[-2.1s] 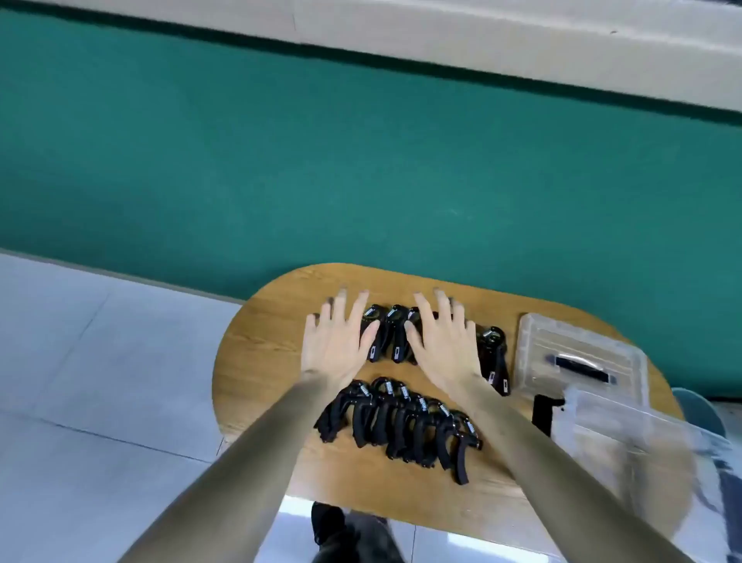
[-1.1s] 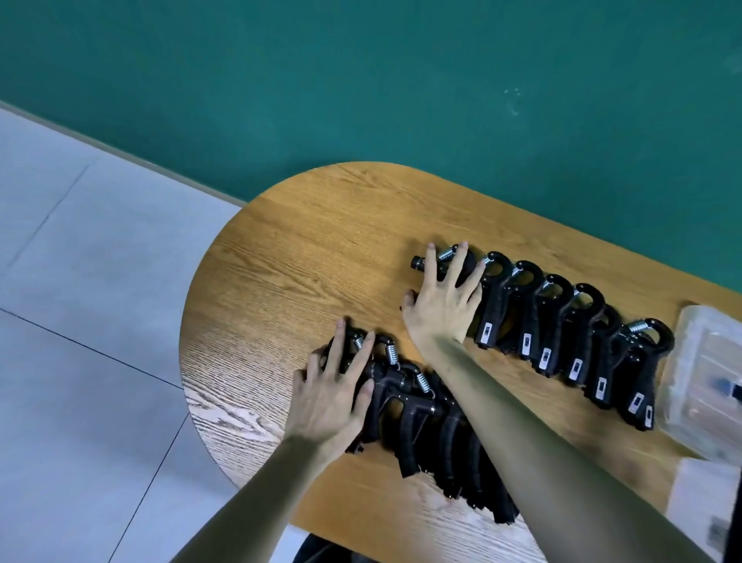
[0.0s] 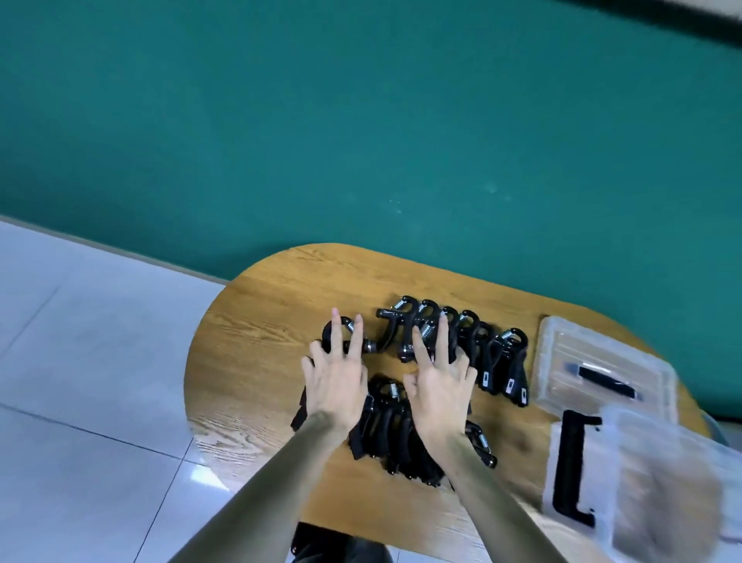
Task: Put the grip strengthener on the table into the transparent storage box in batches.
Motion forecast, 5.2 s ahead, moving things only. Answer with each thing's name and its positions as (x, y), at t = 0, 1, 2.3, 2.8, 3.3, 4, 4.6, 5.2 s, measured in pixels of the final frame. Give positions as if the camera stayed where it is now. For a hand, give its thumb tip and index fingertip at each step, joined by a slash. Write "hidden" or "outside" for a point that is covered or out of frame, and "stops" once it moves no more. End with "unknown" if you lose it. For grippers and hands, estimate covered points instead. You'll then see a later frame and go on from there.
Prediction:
black grip strengthener: (336, 366) (734, 502) (597, 479) (610, 486) stops
black grip strengthener: (435, 362) outside (648, 505) stops
left hand: (356, 362)/(353, 314) (712, 494)/(734, 447) (586, 496)/(615, 444) (655, 481)/(640, 435) (669, 436)/(620, 403) (410, 392)/(388, 361) (353, 392)/(337, 362) (345, 393)/(339, 356)
right hand: (420, 384)/(421, 335) outside (649, 537)/(641, 477) (685, 508)/(683, 478) (657, 476)/(656, 431) (471, 376)/(476, 349) (371, 326)/(387, 299) (397, 342)/(384, 303)

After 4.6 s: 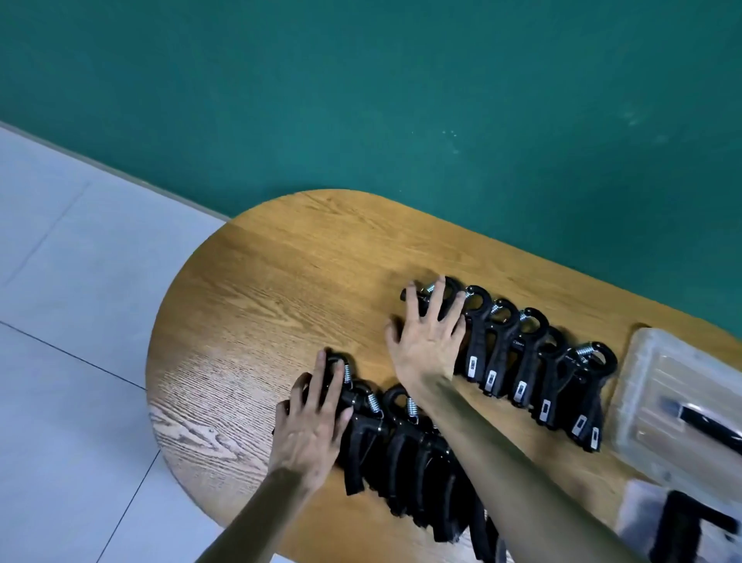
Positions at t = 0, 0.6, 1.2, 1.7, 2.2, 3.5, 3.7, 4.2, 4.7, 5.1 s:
black grip strengthener: (322, 397) (322, 398) (355, 374) (611, 484) outside outside outside outside stops
black grip strengthener: (432, 316) (428, 315) (484, 347) outside outside outside outside outside stops
left hand: (354, 408)/(337, 361) (343, 405)/(339, 357) (378, 379)/(371, 314) (649, 497)/(668, 412) outside outside/(715, 529) outside/(733, 532) outside outside/(739, 496) (510, 498)/(484, 427)
right hand: (391, 317)/(417, 281) (424, 339)/(412, 284) (461, 383)/(473, 313) outside outside outside outside outside outside (603, 501)/(614, 443)

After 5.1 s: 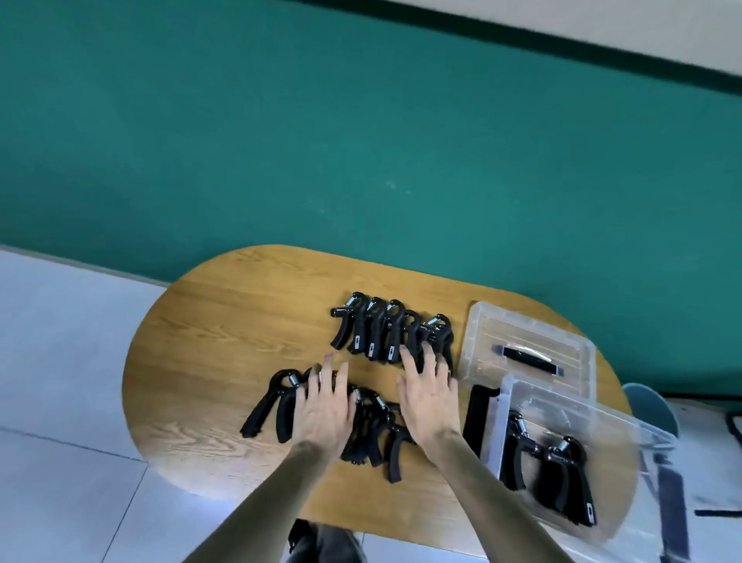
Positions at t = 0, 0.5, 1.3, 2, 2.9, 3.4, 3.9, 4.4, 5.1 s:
black grip strengthener: (271, 403) (271, 403) (278, 399) (283, 361) (526, 431) (534, 456) (510, 448) (522, 450) (522, 450)
black grip strengthener: (350, 322) (350, 322) (349, 325) (367, 344) (591, 443) (585, 475) (555, 468) (564, 470) (574, 467)
left hand: (354, 388)/(342, 358) (296, 390)/(284, 365) (294, 397)/(285, 362) (306, 351)/(286, 315) (553, 434)/(550, 381) (553, 453)/(549, 410) (518, 452)/(534, 411) (547, 443)/(529, 407) (493, 397)/(488, 361)
right hand: (401, 378)/(408, 349) (338, 337)/(347, 312) (348, 335)/(337, 301) (359, 358)/(352, 322) (582, 470)/(591, 423) (592, 497)/(592, 453) (572, 497)/(562, 442) (566, 470)/(581, 440) (529, 418)/(535, 386)

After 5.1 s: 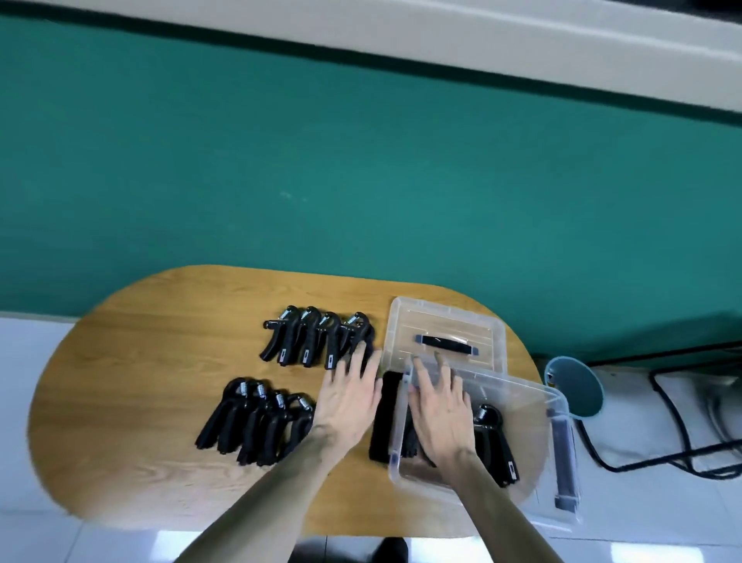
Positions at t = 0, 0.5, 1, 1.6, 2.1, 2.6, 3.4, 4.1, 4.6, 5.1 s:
black grip strengthener: (224, 413) (224, 413) (224, 413) (220, 407) (207, 390) (233, 362) (421, 400) (436, 424) (433, 423) (425, 428)
black grip strengthener: (282, 334) (282, 334) (282, 334) (288, 333) (285, 339) (312, 348) (495, 409) (495, 435) (487, 435) (490, 439)
left hand: (379, 375)/(375, 343) (261, 389)/(260, 363) (243, 407)/(232, 378) (235, 409)/(228, 374) (224, 385)/(207, 354) (249, 360)/(235, 324) (432, 399)/(429, 356) (442, 423)/(442, 385) (437, 425)/(440, 388) (452, 406)/(444, 371)
right hand: (414, 389)/(420, 360) (308, 374)/(312, 349) (261, 345)/(271, 323) (266, 350)/(270, 320) (275, 356)/(271, 319) (292, 372)/(300, 327) (467, 431)/(491, 388) (486, 446)/(494, 408) (488, 454)/(485, 406) (475, 421)/(477, 395)

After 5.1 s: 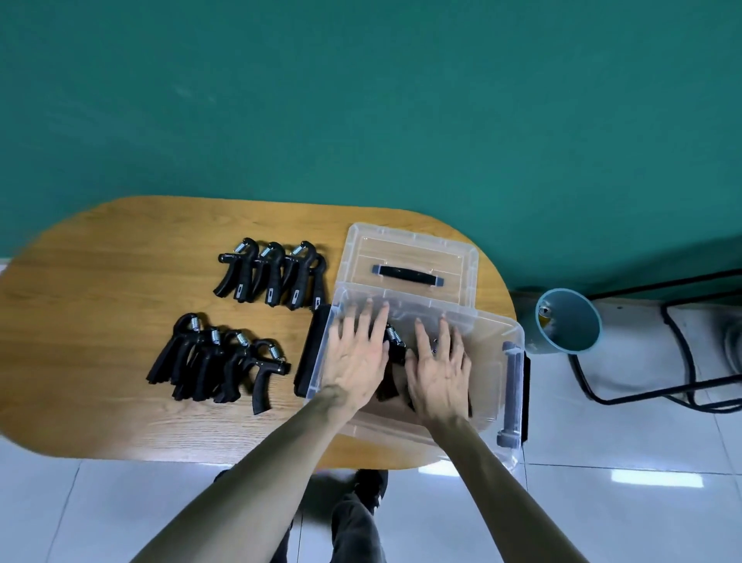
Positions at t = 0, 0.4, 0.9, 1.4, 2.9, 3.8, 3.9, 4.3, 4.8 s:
black grip strengthener: (175, 348) (175, 348) (175, 348) (175, 348) (159, 325) (279, 309) (307, 315) (376, 350) (377, 357)
black grip strengthener: (238, 268) (238, 268) (238, 268) (238, 268) (236, 288) (367, 310) (399, 317) (463, 368) (445, 371)
left hand: (384, 338)/(378, 300) (301, 323)/(297, 284) (180, 329)/(178, 297) (188, 346)/(180, 315) (174, 337)/(157, 290) (285, 329)/(281, 266) (315, 336)/(314, 271) (382, 363)/(390, 309) (378, 372)/(393, 323)
right hand: (413, 354)/(421, 327) (334, 330)/(340, 297) (221, 317)/(230, 291) (209, 303)/(217, 283) (214, 310)/(211, 273) (340, 338)/(353, 281) (370, 345)/(386, 291) (439, 397)/(458, 348) (428, 381)/(443, 341)

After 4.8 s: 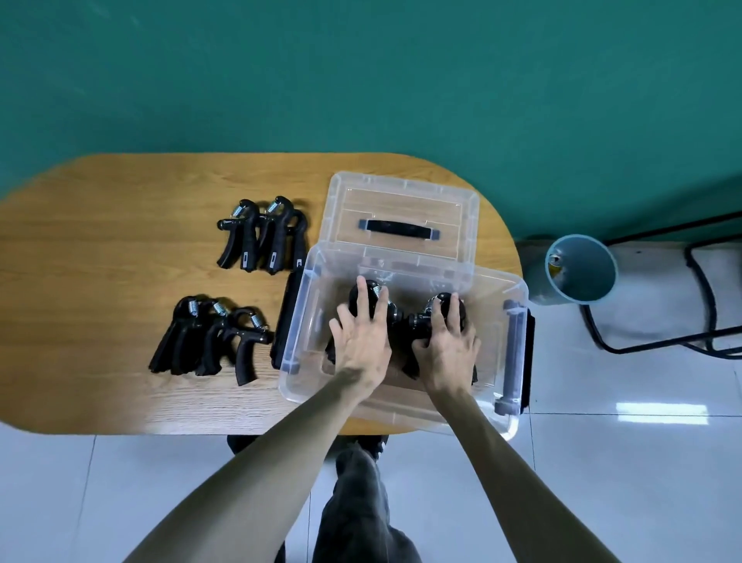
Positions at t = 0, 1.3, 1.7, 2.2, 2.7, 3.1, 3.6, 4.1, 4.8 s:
black grip strengthener: (177, 334) (177, 334) (177, 334) (177, 334) (171, 329) (172, 331) (110, 304) (122, 284) (361, 321)
black grip strengthener: (240, 233) (240, 233) (240, 233) (240, 233) (240, 229) (230, 236) (192, 251) (220, 269) (453, 332)
left hand: (366, 340)/(380, 285) (221, 291)/(229, 254) (154, 314)/(154, 284) (193, 323)/(187, 294) (199, 330)/(179, 292) (181, 349)/(175, 293) (127, 321)/(106, 258) (147, 292)/(127, 226) (375, 325)/(380, 271)
right hand: (422, 346)/(438, 303) (276, 301)/(277, 265) (211, 301)/(210, 264) (209, 265)/(218, 236) (225, 248)/(229, 208) (226, 252)/(218, 215) (187, 273)/(183, 221) (210, 299)/(213, 230) (427, 357)/(453, 301)

